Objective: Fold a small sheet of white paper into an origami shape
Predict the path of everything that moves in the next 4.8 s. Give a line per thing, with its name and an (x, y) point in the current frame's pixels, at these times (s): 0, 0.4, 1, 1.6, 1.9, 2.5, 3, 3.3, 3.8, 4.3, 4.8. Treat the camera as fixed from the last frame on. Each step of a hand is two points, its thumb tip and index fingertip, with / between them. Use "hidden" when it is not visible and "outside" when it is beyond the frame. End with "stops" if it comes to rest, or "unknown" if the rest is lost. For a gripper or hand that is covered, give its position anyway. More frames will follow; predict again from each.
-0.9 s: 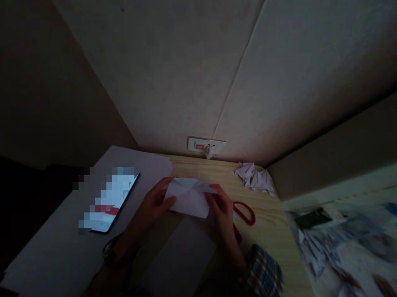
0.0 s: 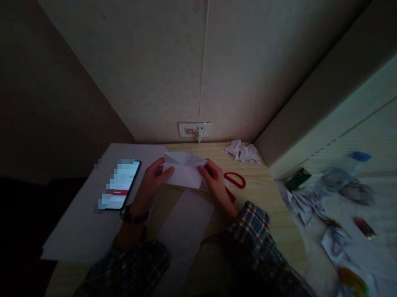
left hand: (178, 167)/(176, 163) (179, 166)/(176, 165) (168, 166)/(175, 162) (180, 170)/(176, 161) (178, 167)/(179, 163) (166, 154)/(181, 166) (178, 167)/(177, 169) (179, 167)/(176, 164) (178, 164)/(176, 156) (178, 166)/(174, 157) (175, 165)/(172, 169)
right hand: (198, 167)/(197, 170) (201, 170)/(196, 170) (204, 174)/(192, 174) (203, 170)/(198, 172) (204, 168)/(201, 171) (203, 171)/(192, 172) (196, 172)/(195, 165) stops

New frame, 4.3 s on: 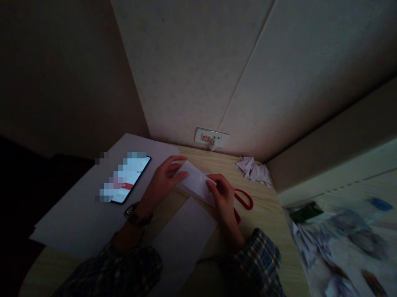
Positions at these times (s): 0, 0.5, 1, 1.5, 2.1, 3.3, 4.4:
small creased white paper square: (195, 179) (194, 178) (199, 181) (199, 187) (196, 181) (196, 179) (198, 177)
left hand: (191, 172)/(186, 162) (188, 171)/(183, 174) (190, 173)/(186, 175) (198, 179)/(197, 177) (189, 168)/(187, 174) (184, 166)/(182, 161) (186, 177)/(193, 163)
right hand: (207, 181)/(204, 181) (206, 181)/(206, 175) (208, 181)/(209, 185) (212, 179)/(213, 185) (209, 180)/(210, 175) (214, 180)/(218, 182) (213, 178)/(211, 180)

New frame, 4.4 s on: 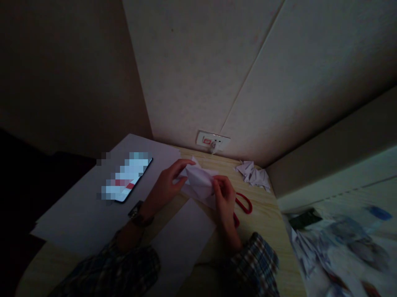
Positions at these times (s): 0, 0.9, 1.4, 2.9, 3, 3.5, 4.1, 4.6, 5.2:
small creased white paper square: (199, 179) (196, 176) (197, 177) (195, 183) (195, 184) (194, 180) (196, 184) (197, 186) (210, 176)
left hand: (187, 178)/(195, 164) (185, 174)/(193, 167) (187, 174)/(192, 173) (185, 170)/(186, 168) (186, 170)/(185, 169) (185, 170)/(186, 168) (190, 179)/(201, 174) (190, 181)/(202, 176) (194, 176)/(189, 169)
right hand: (213, 180)/(211, 182) (208, 185)/(202, 184) (207, 185)/(203, 184) (211, 183)/(214, 178) (211, 182)/(216, 177) (209, 183)/(210, 184) (207, 188)/(206, 186) (209, 186)/(206, 189) (223, 181)/(220, 178)

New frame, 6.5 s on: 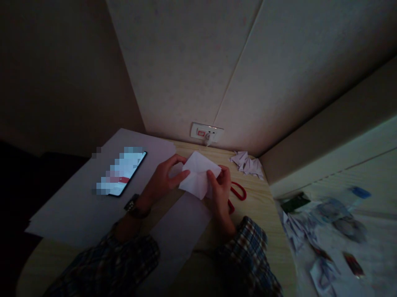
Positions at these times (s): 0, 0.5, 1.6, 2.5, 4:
small creased white paper square: (199, 174) (200, 172) (193, 176) (187, 169) (195, 172)
left hand: (189, 170)/(187, 166) (190, 173)/(190, 164) (192, 175)/(193, 171) (182, 162)/(179, 152) (198, 179)/(195, 157)
right hand: (209, 171)/(216, 169) (210, 172)/(216, 171) (200, 177)/(198, 177) (196, 181)/(203, 172) (199, 176)/(200, 168)

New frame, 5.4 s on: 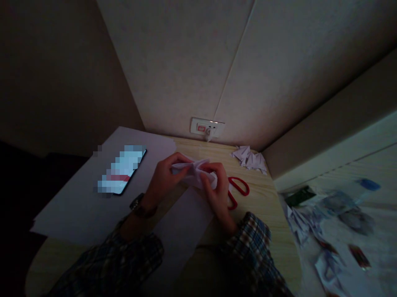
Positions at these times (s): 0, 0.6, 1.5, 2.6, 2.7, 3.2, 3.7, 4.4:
small creased white paper square: (195, 171) (198, 170) (203, 166) (209, 165) (209, 165) (199, 161) (196, 158) (193, 161)
left hand: (193, 167)/(192, 166) (195, 173)/(199, 168) (192, 169)/(200, 169) (198, 176)/(206, 176) (199, 178)/(207, 173) (202, 171)/(190, 145) (193, 163)/(183, 144) (198, 170)/(193, 150)
right hand: (202, 172)/(201, 170) (203, 173)/(200, 172) (212, 177)/(209, 174) (215, 176)/(214, 174) (214, 175)/(213, 173) (203, 178)/(202, 159) (207, 172)/(213, 160) (205, 170)/(207, 170)

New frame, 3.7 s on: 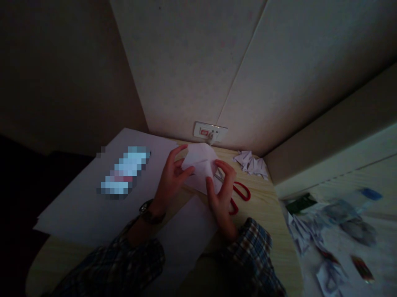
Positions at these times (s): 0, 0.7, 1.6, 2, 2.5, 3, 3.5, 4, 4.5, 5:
small creased white paper square: (200, 162) (196, 165) (201, 168) (200, 167) (198, 161) (201, 161) (197, 163) (212, 160) (199, 161) (201, 170)
left hand: (196, 167)/(187, 148) (201, 174)/(196, 153) (202, 177)/(197, 152) (200, 175)/(199, 153) (195, 168)/(194, 152) (195, 168)/(192, 154) (194, 166)/(187, 152) (192, 166)/(181, 155) (192, 161)/(199, 161) (192, 164)/(198, 162)
right hand: (210, 176)/(216, 164) (207, 174)/(210, 174) (215, 173)/(214, 177) (213, 174)/(212, 177) (208, 173)/(213, 165) (210, 173)/(221, 169) (203, 175)/(211, 166) (214, 173)/(213, 178) (199, 182)/(191, 169) (214, 174)/(219, 169)

